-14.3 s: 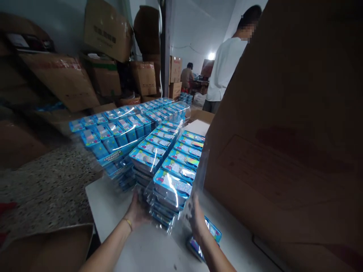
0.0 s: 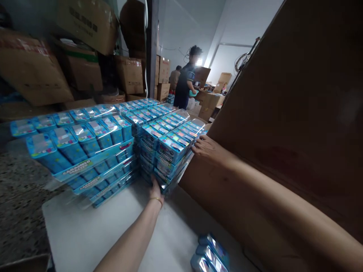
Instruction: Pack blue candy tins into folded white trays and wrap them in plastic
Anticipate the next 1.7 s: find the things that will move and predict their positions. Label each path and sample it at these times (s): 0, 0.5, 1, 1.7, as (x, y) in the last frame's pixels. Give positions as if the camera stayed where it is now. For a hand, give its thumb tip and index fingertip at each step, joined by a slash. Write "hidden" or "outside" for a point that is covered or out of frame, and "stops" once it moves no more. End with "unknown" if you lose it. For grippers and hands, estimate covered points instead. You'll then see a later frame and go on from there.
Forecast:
left hand: (153, 176)/(149, 182) (147, 192)/(137, 193) (159, 234)/(155, 218) (222, 243)/(213, 229)
right hand: (194, 150)/(196, 151) (195, 152)/(195, 153) (244, 241)/(229, 227) outside

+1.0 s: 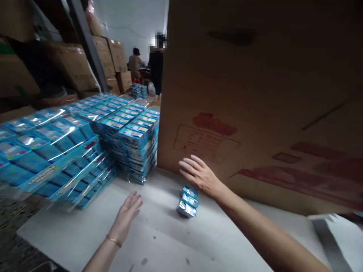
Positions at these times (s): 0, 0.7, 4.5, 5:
left hand: (140, 198)/(137, 191) (189, 188)/(185, 184) outside unknown
right hand: (187, 175)/(180, 171) (208, 212)/(208, 208) outside unknown

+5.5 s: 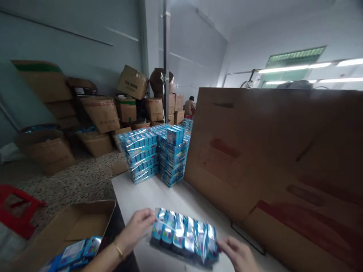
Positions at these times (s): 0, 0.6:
single plastic-wrapped tray of blue tins: (184, 236) (137, 171)
left hand: (157, 215)/(156, 222) (121, 172)/(123, 175)
right hand: (217, 237)/(220, 252) (155, 158)/(156, 160)

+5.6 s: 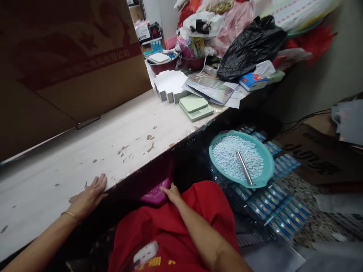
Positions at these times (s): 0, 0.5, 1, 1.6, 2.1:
magenta plastic basket: (154, 185) (161, 183) (168, 182) (171, 178) (187, 169)

